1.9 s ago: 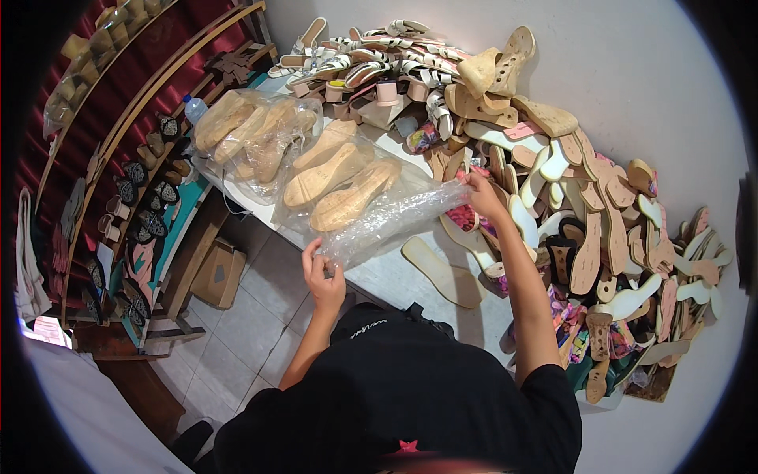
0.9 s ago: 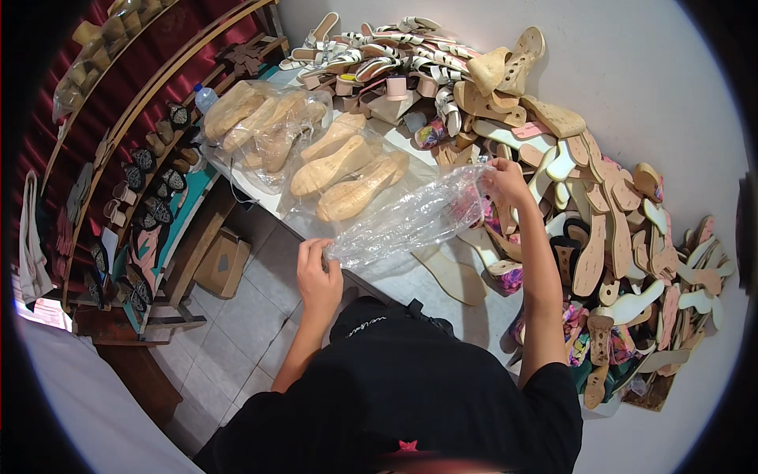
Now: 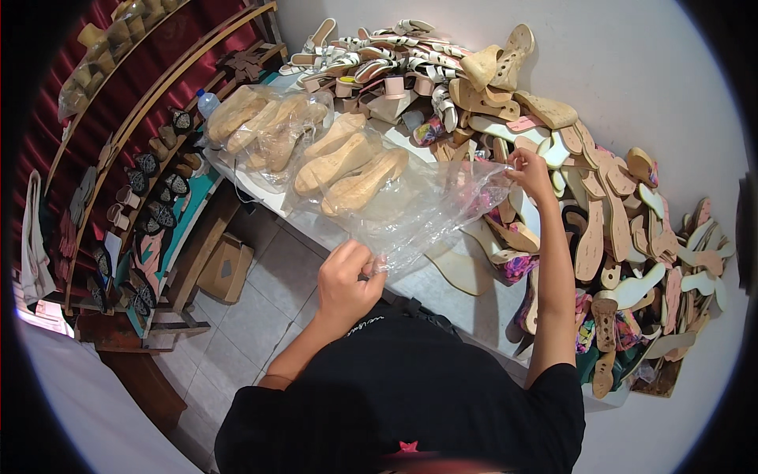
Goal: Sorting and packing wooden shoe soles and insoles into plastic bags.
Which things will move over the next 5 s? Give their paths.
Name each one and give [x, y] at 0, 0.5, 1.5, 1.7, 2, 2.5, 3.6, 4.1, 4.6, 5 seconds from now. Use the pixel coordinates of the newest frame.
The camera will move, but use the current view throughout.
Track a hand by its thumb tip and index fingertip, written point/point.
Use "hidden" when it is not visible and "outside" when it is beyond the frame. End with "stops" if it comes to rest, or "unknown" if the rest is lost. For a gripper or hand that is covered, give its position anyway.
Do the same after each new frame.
wooden wedge sole with drilled holes: [480, 68] [480, 68] [480, 68] [480, 68] [480, 68] [480, 68] [472, 47] [465, 127] [436, 175] [436, 187]
wooden wedge sole with drilled holes: [514, 57] [514, 57] [514, 57] [514, 57] [514, 57] [514, 57] [568, 89] [517, 65] [466, 113] [467, 130]
left hand: [378, 257]/[364, 268] [425, 274]/[411, 273] [388, 205]/[386, 200] [398, 220]/[405, 203] [418, 278]/[440, 260] [473, 112]/[476, 88] [444, 21]/[436, 18] [451, 66]/[439, 63] [437, 94]/[438, 100] [439, 106]/[440, 111]
right hand: [508, 173]/[514, 163] [455, 240]/[449, 238] [412, 223]/[410, 204] [468, 235]/[462, 225] [523, 187]/[519, 178] [521, 93]/[525, 89] [579, 91]/[559, 82] [510, 93]/[541, 60] [475, 138]/[488, 108] [476, 150]/[489, 121]

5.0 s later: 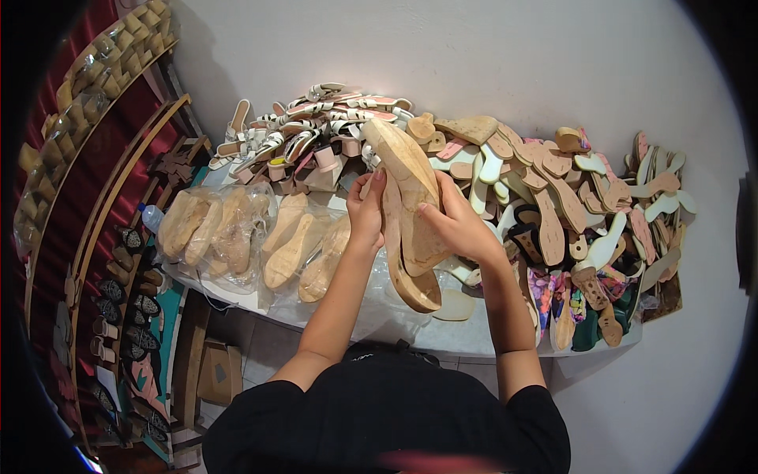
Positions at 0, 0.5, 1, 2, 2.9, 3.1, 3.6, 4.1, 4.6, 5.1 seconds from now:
clear plastic bag: [367, 275] [367, 275] [355, 264] [348, 262] [355, 259] [355, 261] [352, 263] [354, 263] [350, 262] [358, 262]
wooden wedge sole with drilled holes: [398, 246] [410, 257] [467, 298] [450, 307] [379, 273] [355, 287] [352, 286] stops
wooden wedge sole with drilled holes: [412, 192] [432, 207] [480, 267] [441, 289] [392, 249] [366, 253] [365, 247] stops
left hand: [377, 173]/[378, 176] [394, 186]/[394, 187] [435, 270]/[426, 256] [392, 269]/[385, 269] [429, 312]/[434, 293] [436, 312]/[441, 293] [433, 320]/[434, 302] [437, 319]/[436, 302] [438, 319]/[442, 308] [441, 316]/[442, 300]
right hand: [425, 207]/[427, 173] [460, 224]/[427, 215] [498, 273]/[479, 273] [446, 274]/[439, 289] [388, 257]/[377, 275] [362, 257]/[353, 274] [362, 260]/[352, 276] [357, 254]/[362, 260] [351, 252]/[356, 250] [357, 258]/[366, 254]

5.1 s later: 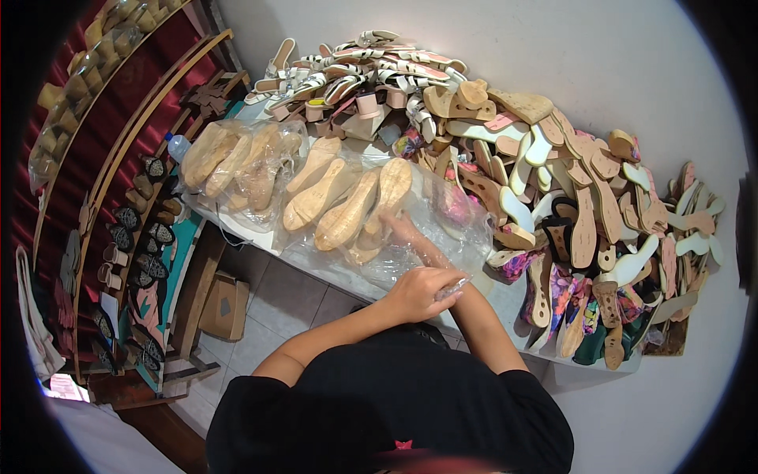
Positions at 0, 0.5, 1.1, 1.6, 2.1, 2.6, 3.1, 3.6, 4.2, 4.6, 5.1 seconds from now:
wooden wedge sole with a row of holes: [458, 105] [458, 105] [458, 105] [458, 105] [446, 100] [456, 105] [468, 121] [464, 153] [442, 213] [433, 201] [417, 200]
pale wooden wedge sole: [473, 94] [473, 94] [473, 94] [473, 94] [469, 93] [484, 96] [521, 104] [544, 164] [542, 187] [533, 192] [481, 196]
left hand: [456, 293]/[461, 276] [459, 296]/[465, 275] [436, 292]/[430, 275] [457, 180]/[451, 177] [430, 115]/[424, 99] [432, 120]/[429, 96] [462, 144]/[442, 119] [459, 181]/[435, 166] [405, 238]/[402, 211] [378, 215]/[394, 205] [392, 238]/[414, 215]
right hand: [381, 214]/[391, 211] [383, 223]/[383, 217] [506, 241]/[502, 233] [526, 151]/[522, 141] [449, 114]/[461, 91] [484, 101]/[498, 98] [547, 133]/[545, 125] [574, 208]/[564, 190] [579, 231]/[566, 211] [572, 244]/[560, 219] [492, 263]/[507, 242]

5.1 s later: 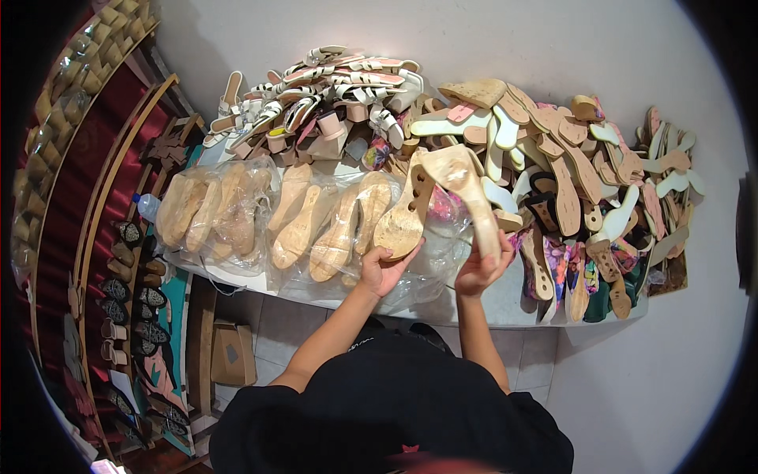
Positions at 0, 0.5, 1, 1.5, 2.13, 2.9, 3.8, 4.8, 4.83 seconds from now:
wooden wedge sole with a row of holes: [405, 210] [392, 210] [405, 212] [421, 225] [379, 254] [365, 269] [419, 302] [475, 288] [471, 288]
pale wooden wedge sole: [467, 192] [425, 207] [447, 212] [479, 180] [429, 235] [404, 256] [445, 307] [504, 306] [501, 307]
left hand: [388, 252]/[404, 225] [388, 257]/[383, 223] [398, 256]/[389, 213] [398, 280]/[396, 221] [363, 224]/[395, 237] [363, 236]/[401, 251] [395, 246]/[423, 295] [434, 269]/[428, 251] [434, 266]/[427, 251]
right hand: [493, 256]/[501, 231] [404, 269]/[434, 231] [435, 245]/[450, 224] [462, 202]/[477, 193] [476, 223]/[449, 209] [451, 255]/[419, 228] [456, 326]/[423, 292] [500, 273]/[479, 285] [496, 273]/[476, 286]

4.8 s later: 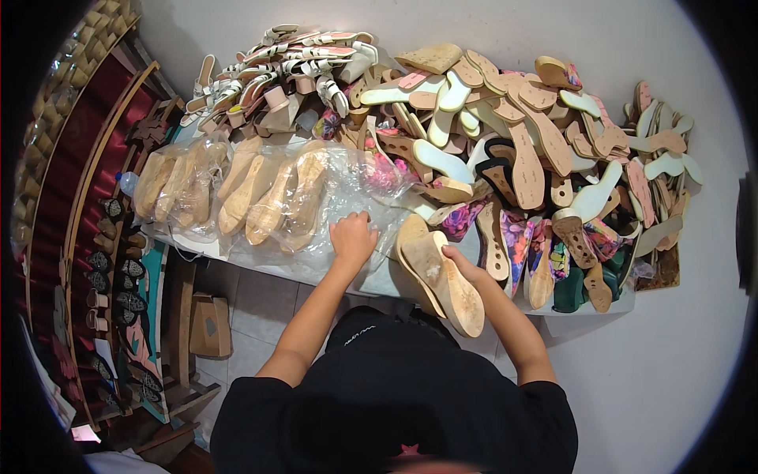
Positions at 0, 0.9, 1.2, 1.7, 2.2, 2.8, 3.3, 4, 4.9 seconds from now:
clear plastic bag: [314, 201] [290, 201] [286, 200] [285, 198] [289, 201] [291, 198] [299, 196] stops
wooden wedge sole with a row of holes: [420, 263] [383, 210] [350, 208] [347, 217] [344, 216] hidden hidden [338, 205] hidden
pale wooden wedge sole: [454, 286] [399, 219] [360, 210] [327, 217] [324, 216] hidden hidden [324, 207] [324, 207]
left hand: [373, 235]/[366, 219] [360, 268]/[371, 249] [356, 256]/[361, 240] [373, 267]/[375, 256] [350, 283]/[368, 263] [378, 250]/[385, 221] [404, 240]/[411, 220] [384, 242]/[383, 223] [375, 123]/[356, 131]
right hand: [442, 246]/[423, 260] [417, 178]/[383, 177] [368, 162]/[342, 163] [333, 176]/[315, 184] [334, 170]/[314, 177] unknown

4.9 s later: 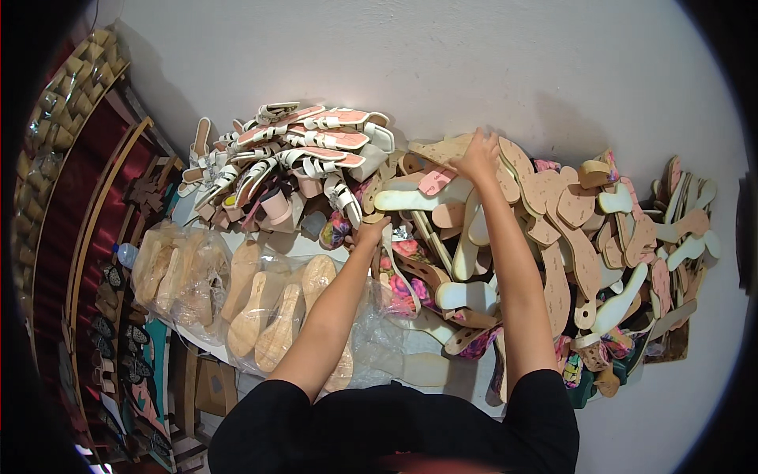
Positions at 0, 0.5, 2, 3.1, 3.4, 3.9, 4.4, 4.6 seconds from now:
darker wooden wedge sole with markings: [378, 190] [375, 188] [309, 262] [363, 398] [361, 418] [365, 405] [350, 394] [335, 383]
speckled wooden wedge sole: [448, 150] [442, 158] [488, 255] [377, 328] [373, 344] [378, 319] [335, 309] [311, 297]
left hand: [388, 221]/[367, 226] [395, 207]/[372, 206] [274, 232]/[265, 216] [359, 291]/[386, 288] [353, 301]/[385, 298] [346, 294]/[374, 285] [307, 292]/[344, 280] [282, 285]/[330, 270]
right hand: [449, 159]/[481, 132] [448, 183]/[470, 144] [526, 285]/[555, 247] [398, 363]/[368, 365] [384, 369]/[362, 373] [378, 358]/[359, 361] [366, 327]/[349, 306] [387, 289]/[392, 269]

